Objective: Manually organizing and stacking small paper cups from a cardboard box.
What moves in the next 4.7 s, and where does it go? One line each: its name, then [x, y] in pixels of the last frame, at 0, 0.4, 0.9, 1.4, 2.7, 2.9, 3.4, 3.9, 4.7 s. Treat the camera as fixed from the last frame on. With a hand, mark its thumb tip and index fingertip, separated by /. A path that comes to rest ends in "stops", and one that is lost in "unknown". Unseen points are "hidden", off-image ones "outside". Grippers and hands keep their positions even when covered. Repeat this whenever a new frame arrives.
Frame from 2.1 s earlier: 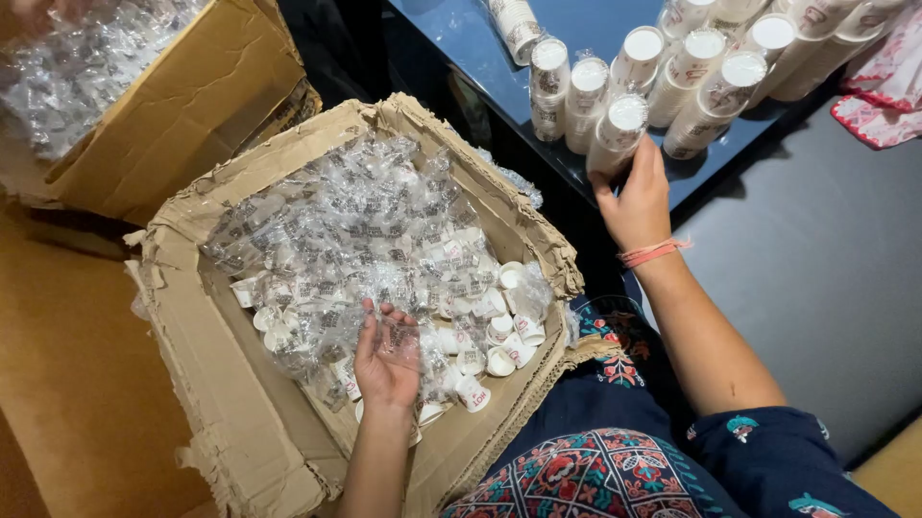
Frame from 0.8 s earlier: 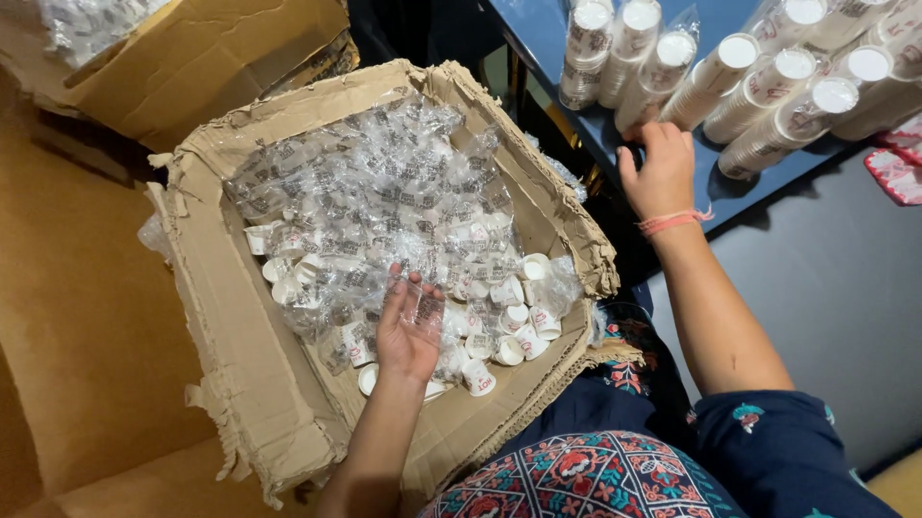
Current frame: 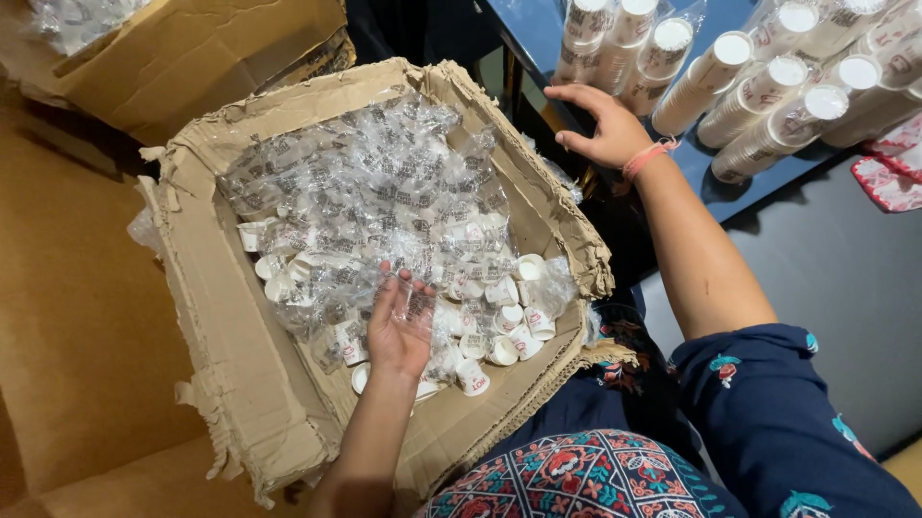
stack of white paper cups: hidden hidden hidden hidden [657, 167] [558, 232] [465, 341] [453, 331] [451, 295]
clear printed plastic sleeve: [412, 295] [410, 293] [409, 295] [414, 292] [416, 295] [414, 299] [402, 296] [398, 295] [422, 250]
wrapped stack of paper cups: [581, 43] [591, 25] [587, 11] stops
wrapped stack of paper cups: [624, 45] [633, 30] [628, 23] stops
wrapped stack of paper cups: [655, 66] [674, 49] stops
left hand: [394, 281]/[388, 264] [392, 277]/[386, 262] [387, 279]/[384, 261] [391, 278]/[388, 257] [386, 278]/[393, 253] [380, 282]/[392, 255] [361, 284]/[376, 253] [360, 291]/[365, 251] [472, 306]/[489, 277]
right hand: [561, 142]/[547, 92] [565, 110]/[555, 58] [565, 95]/[560, 46] [649, 127]/[716, 93] [616, 198]/[662, 154] [523, 270]/[523, 219] [482, 370]/[460, 321] [484, 371]/[466, 316] [457, 348]/[456, 289]

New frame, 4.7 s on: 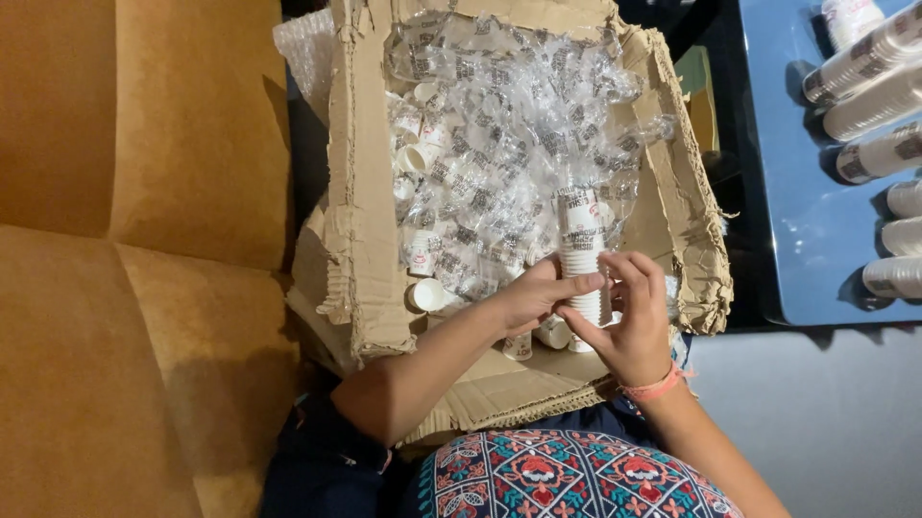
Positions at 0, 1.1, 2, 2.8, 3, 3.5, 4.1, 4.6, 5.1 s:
stack of white paper cups: [581, 259] [604, 253] [584, 246] [579, 233] [582, 237] [591, 232] [624, 281] [595, 291] [597, 287]
clear printed plastic sleeve: [579, 201] [613, 195] [581, 212] [581, 210] [584, 214] [596, 213] [629, 266] [603, 291] [604, 281]
left hand: [595, 280]/[607, 261] [616, 316]/[605, 255] [612, 291]/[600, 260] [603, 295]/[561, 251] [613, 317]/[571, 228] [594, 298]/[563, 216] [543, 267]/[568, 214] [535, 263]/[576, 232] [599, 346]/[605, 235]
right hand: [566, 310]/[609, 257] [599, 294]/[607, 246] [601, 289]/[619, 259] [595, 290]/[600, 247] [592, 292]/[600, 257] [598, 272]/[601, 269] [665, 288]/[659, 288] [657, 292]/[645, 299] [653, 288]/[642, 296]

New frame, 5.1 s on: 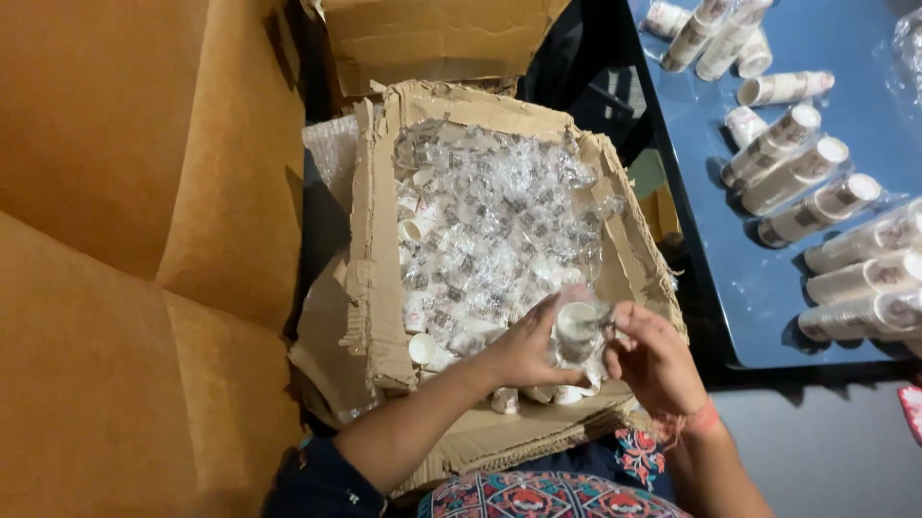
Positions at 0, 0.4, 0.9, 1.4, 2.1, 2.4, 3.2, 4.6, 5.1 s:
stack of white paper cups: [576, 331] [570, 350] [550, 372] [541, 379] [548, 366] [544, 367] [560, 359] [548, 376] [578, 352]
clear printed plastic sleeve: [582, 325] [576, 336] [598, 319] [612, 291] [628, 266] [627, 272] [852, 248] hidden hidden
left hand: [583, 388]/[579, 287] [574, 381]/[587, 317] [577, 369]/[573, 314] [555, 403]/[541, 336] [555, 331]/[568, 344] [554, 352]/[548, 332] [571, 380]/[548, 330] [521, 423]/[561, 341] [561, 416]/[604, 335]
right hand: [623, 327]/[614, 335] [616, 315]/[606, 316] [641, 298]/[634, 298] [670, 300]/[665, 298] [694, 328]/[693, 328] [689, 334]/[688, 333] [819, 338]/[834, 305] [568, 363]/[567, 329] [596, 354]/[596, 305]

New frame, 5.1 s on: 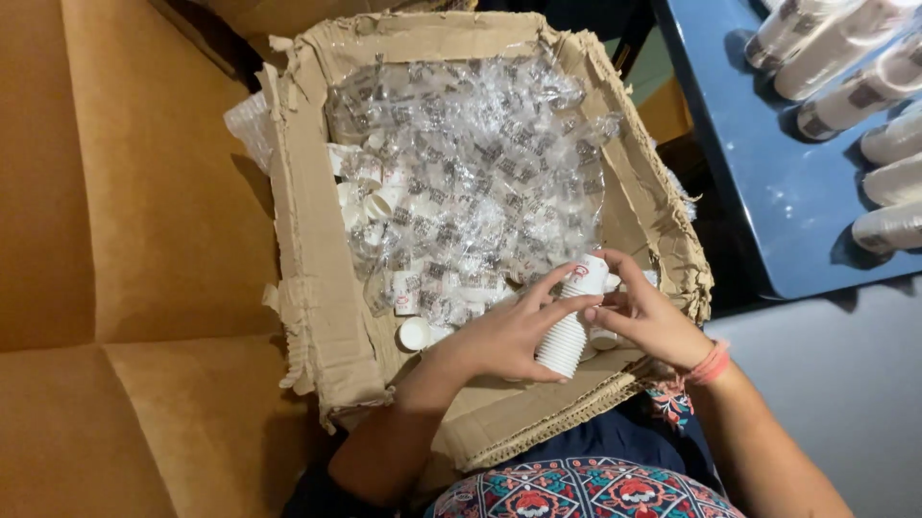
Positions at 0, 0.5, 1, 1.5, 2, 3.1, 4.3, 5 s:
stack of white paper cups: [572, 317] [586, 301] [556, 357] [575, 304] [578, 317] [545, 336] [560, 293] [548, 278]
clear printed plastic sleeve: hidden hidden hidden hidden [421, 133] [494, 205] [520, 218] [527, 218]
left hand: [559, 387]/[597, 297] [587, 375]/[581, 269] [578, 439]/[586, 314] [470, 249]/[437, 204] [474, 230]/[427, 183] [490, 249]/[486, 244] [545, 292]/[535, 280] [485, 250]/[491, 215]
right hand: [592, 316]/[590, 260] [570, 306]/[628, 230] [560, 385]/[542, 307] [570, 279]/[560, 255] [569, 318]/[625, 229] [525, 348]/[538, 259] [546, 305]/[576, 262] [533, 291]/[570, 244]

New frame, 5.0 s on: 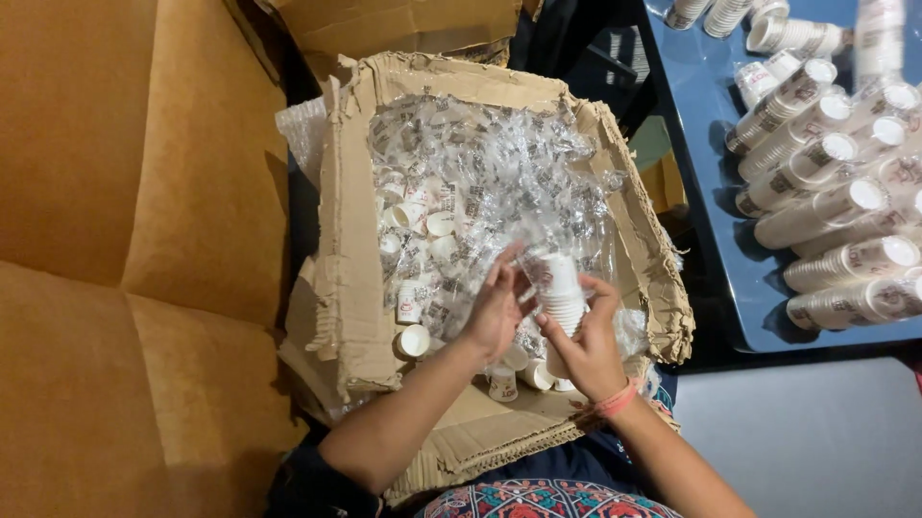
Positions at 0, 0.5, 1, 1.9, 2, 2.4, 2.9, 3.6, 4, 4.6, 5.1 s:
stack of white paper cups: [559, 305] [551, 302] [536, 295] [568, 306] [571, 296] [557, 302] [540, 303] [586, 287] [600, 301] [558, 304] [555, 323]
clear printed plastic sleeve: [545, 248] [546, 269] [521, 269] [559, 281] [563, 275] [551, 285] [543, 303] [590, 284] [603, 300] [575, 293] [564, 318]
left hand: [503, 272]/[508, 242] [563, 311]/[565, 292] [532, 282]/[558, 288] [581, 344]/[593, 349] [579, 338]/[595, 352] [564, 317]/[579, 315] [590, 349]/[587, 342] [558, 361]/[566, 359] [554, 329]/[536, 297] [574, 340]/[557, 286] [558, 351]/[558, 293]
right hand: [544, 315]/[582, 276] [541, 323]/[576, 288] [540, 331]/[570, 288] [571, 343]/[579, 306] [574, 333]/[586, 306] [568, 332]/[585, 300] [572, 320]/[563, 288] [627, 273]/[622, 262] [655, 277]/[655, 264] [608, 321]/[632, 288] [576, 320]/[586, 291]

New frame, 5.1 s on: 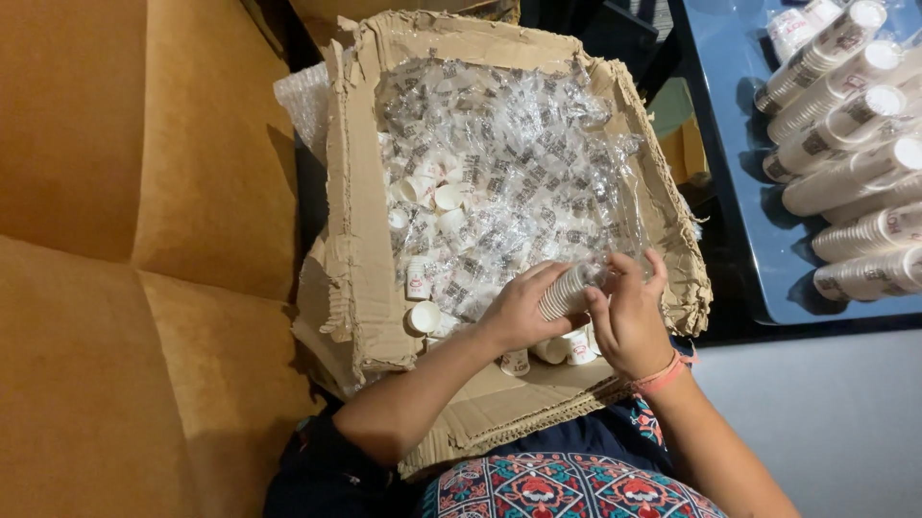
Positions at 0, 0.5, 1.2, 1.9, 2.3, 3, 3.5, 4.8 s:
stack of white paper cups: [569, 292] [582, 300] [599, 257] [764, 261] outside outside stops
clear printed plastic sleeve: [579, 286] [588, 297] [599, 257] [764, 261] outside outside stops
wrapped stack of paper cups: [869, 275] [869, 275] [869, 275] [869, 275] [869, 275] [869, 275] [870, 269] [843, 217]
wrapped stack of paper cups: [867, 233] [867, 233] [867, 233] [867, 233] [867, 233] [867, 233] [867, 233] [889, 237]
left hand: [572, 322]/[573, 262] [579, 329]/[580, 270] [555, 269]/[576, 287] [602, 305]/[580, 239] [579, 296]/[574, 243] [566, 291]/[562, 247] [567, 289]/[564, 246] [579, 291]/[575, 242]
right hand: [591, 289]/[603, 259] [603, 294]/[620, 258] [631, 274]/[602, 262] [703, 294]/[733, 255] outside outside [860, 287]/[896, 290] [862, 279]/outside

